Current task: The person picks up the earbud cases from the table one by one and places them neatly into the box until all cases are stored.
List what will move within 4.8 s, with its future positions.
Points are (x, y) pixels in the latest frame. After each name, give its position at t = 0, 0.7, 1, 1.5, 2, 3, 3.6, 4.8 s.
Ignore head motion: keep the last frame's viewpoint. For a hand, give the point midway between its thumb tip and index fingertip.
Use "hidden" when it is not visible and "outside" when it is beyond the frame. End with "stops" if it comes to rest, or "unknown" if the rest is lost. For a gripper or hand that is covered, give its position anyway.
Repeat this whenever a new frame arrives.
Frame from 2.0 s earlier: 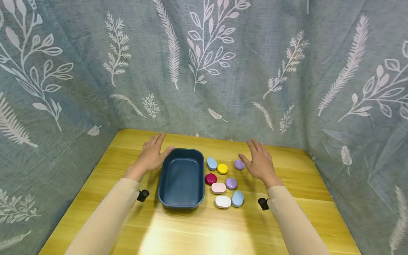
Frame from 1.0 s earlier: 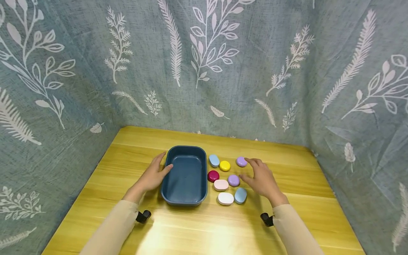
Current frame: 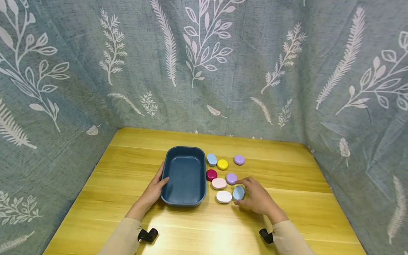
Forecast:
light blue oval earbud case: (238, 193) (238, 193) (238, 193) (239, 190) (233, 185) (215, 182) (206, 182) (197, 184)
right hand: (238, 190) (238, 190) (238, 190) (238, 186) (232, 182) (215, 179) (207, 179) (198, 182)

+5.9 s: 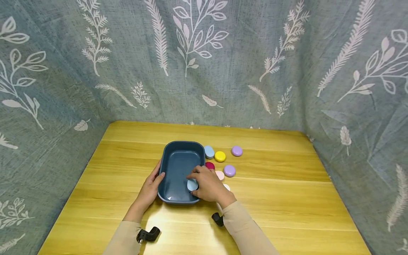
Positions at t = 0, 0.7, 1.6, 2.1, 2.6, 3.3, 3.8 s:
right hand: (194, 183) (194, 185) (193, 184) (197, 177) (203, 172) (213, 169) (215, 173)

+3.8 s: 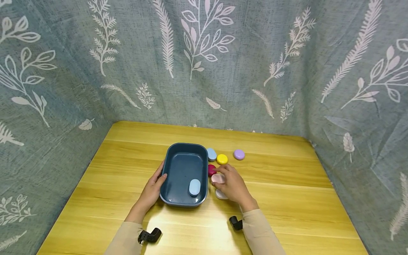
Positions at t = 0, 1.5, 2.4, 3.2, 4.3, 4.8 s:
pink oval earbud case: (218, 178) (217, 180) (217, 178) (215, 174) (207, 175) (201, 176)
right hand: (217, 175) (217, 177) (217, 175) (216, 170) (207, 170) (201, 172)

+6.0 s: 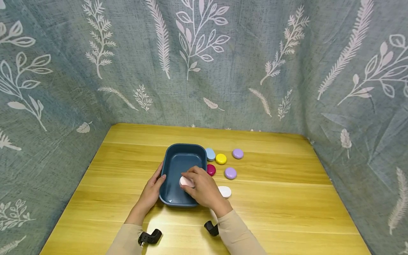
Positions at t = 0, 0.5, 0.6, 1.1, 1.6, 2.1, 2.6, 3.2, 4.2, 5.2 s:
pink oval earbud case: (187, 182) (183, 185) (182, 186) (180, 189) (179, 191) (179, 193) stops
right hand: (187, 178) (183, 181) (183, 182) (181, 185) (180, 188) (180, 190) (179, 192) (179, 193) (179, 189) (185, 184)

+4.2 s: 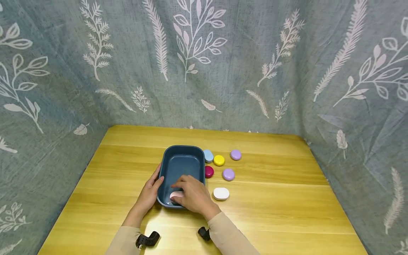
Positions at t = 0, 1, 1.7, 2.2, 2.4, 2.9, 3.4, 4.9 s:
right hand: (177, 190) (183, 185) (193, 183) (201, 181) (204, 181) (211, 181) (217, 185) (220, 190)

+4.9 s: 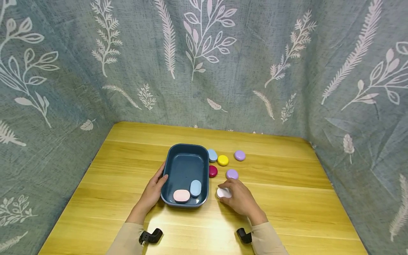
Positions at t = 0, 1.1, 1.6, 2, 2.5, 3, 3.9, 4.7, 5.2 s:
white oval earbud case: (224, 193) (222, 187) (221, 185) (218, 182) (212, 181) (205, 181) (194, 181) (187, 181) (184, 182)
right hand: (224, 191) (221, 185) (220, 183) (218, 180) (211, 178) (204, 177) (194, 177) (187, 177) (185, 178)

